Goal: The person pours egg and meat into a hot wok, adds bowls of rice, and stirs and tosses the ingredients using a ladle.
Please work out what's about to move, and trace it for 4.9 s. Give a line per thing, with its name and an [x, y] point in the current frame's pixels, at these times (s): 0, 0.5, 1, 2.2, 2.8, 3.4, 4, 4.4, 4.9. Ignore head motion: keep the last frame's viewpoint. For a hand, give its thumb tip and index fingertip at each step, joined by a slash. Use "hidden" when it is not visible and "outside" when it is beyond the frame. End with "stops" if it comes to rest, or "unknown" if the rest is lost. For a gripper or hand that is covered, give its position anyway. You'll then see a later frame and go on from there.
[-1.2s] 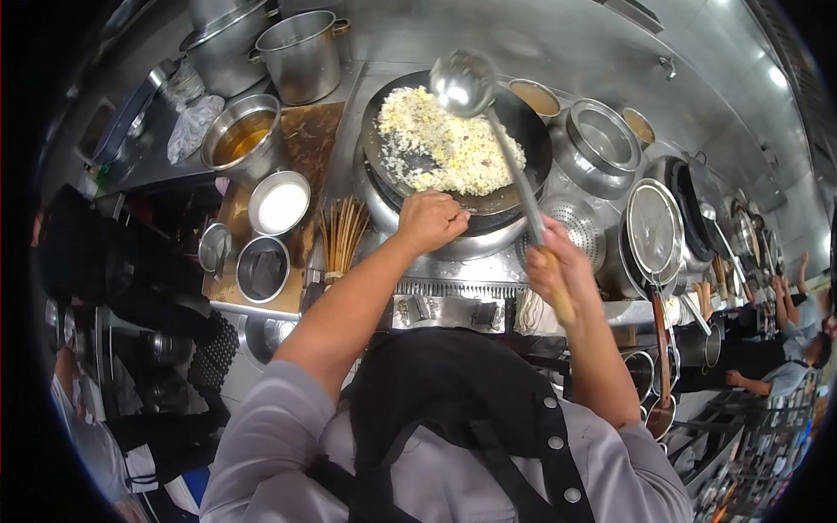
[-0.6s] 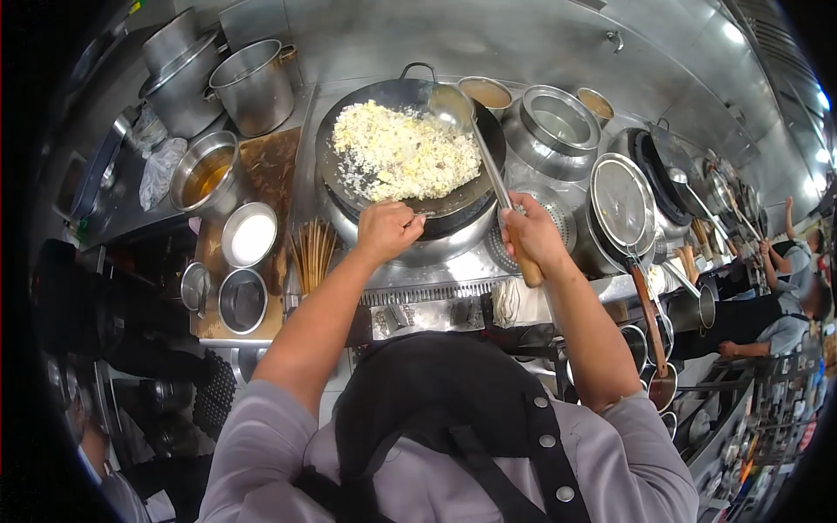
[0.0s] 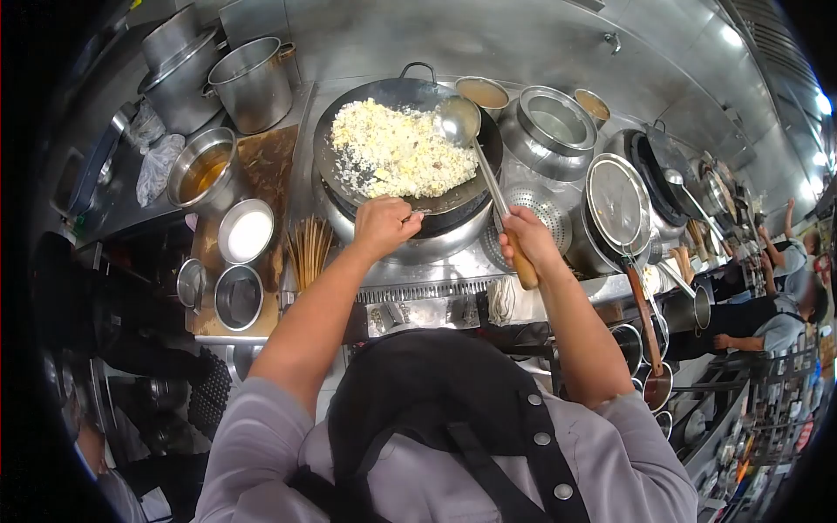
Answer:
long steel ladle with wooden handle: [488, 177] [499, 191] [499, 210] [457, 215] [438, 151] [483, 251] [467, 251] [466, 269] [464, 250]
left hand: [419, 213]/[399, 220] [419, 215]/[399, 221] [420, 214]/[399, 221] [409, 226]/[402, 211] [416, 210]/[397, 217] [434, 235]/[408, 247] [429, 255]/[408, 263] [428, 241]/[405, 248] [425, 221]/[405, 227]
right hand: [505, 216]/[503, 206] [515, 244]/[513, 229] [521, 266]/[516, 250] [491, 273]/[487, 255] [459, 188]/[461, 173] [549, 334]/[545, 301] [503, 333]/[503, 296] [510, 344]/[511, 309] [488, 335]/[495, 308]

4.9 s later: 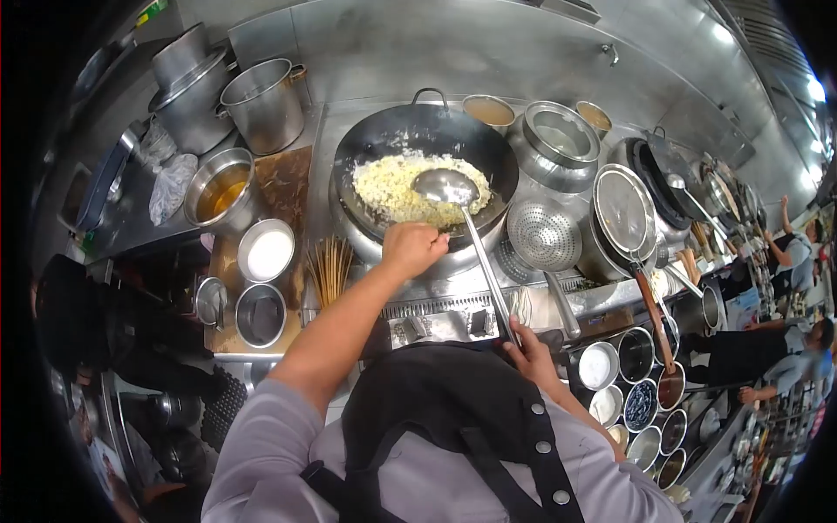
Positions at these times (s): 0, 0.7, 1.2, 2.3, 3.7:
long steel ladle with wooden handle: [484, 263] [481, 174] [456, 173] [480, 262] [481, 269]
left hand: [448, 237]/[429, 243] [442, 229]/[423, 237] [441, 229]/[425, 236] [456, 259]/[435, 267] [454, 251]/[433, 259]
right hand: [510, 343]/[516, 317] [485, 231]/[489, 211] [466, 218]/[467, 202] [531, 327]/[523, 298] [516, 341]/[520, 314]

